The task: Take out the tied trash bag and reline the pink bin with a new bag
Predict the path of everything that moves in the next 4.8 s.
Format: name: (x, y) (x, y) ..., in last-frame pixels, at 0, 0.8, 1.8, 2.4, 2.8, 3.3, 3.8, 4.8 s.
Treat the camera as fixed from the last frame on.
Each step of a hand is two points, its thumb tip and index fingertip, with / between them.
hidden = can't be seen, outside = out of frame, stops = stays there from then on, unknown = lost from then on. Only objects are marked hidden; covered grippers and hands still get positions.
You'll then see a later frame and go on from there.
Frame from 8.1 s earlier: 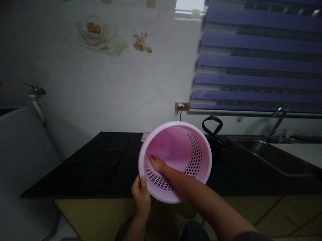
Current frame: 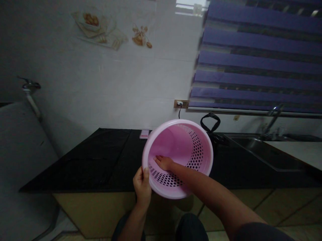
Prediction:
pink perforated plastic bin: (178, 159) (178, 161) (180, 163) (179, 162) (180, 161) (178, 159) (174, 158) (168, 155)
left hand: (147, 167)/(150, 166) (147, 167)/(150, 168) (149, 169)/(152, 171) (149, 168)/(152, 168) (149, 167)/(153, 167) (147, 165)/(149, 164) (142, 164)/(145, 163) (134, 161)/(136, 160)

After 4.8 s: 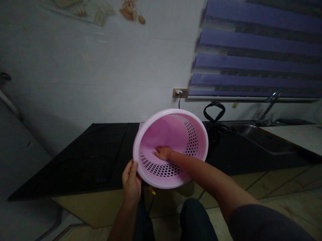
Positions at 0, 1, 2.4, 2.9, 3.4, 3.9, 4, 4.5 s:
left hand: (137, 159)/(139, 157) (146, 171)/(141, 157) (150, 173)/(144, 160) (149, 171)/(144, 162) (149, 169)/(146, 164) (149, 168)/(149, 163) (149, 167)/(150, 165) (148, 168)/(151, 170)

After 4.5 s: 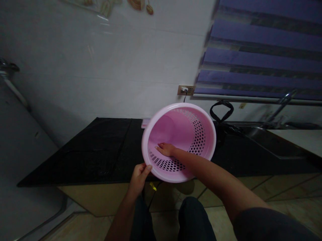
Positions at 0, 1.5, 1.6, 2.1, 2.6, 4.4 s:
left hand: (152, 164)/(153, 167) (150, 162)/(153, 167) (150, 162)/(155, 167) (151, 162)/(155, 163) (150, 162)/(154, 162) (165, 175)/(159, 164)

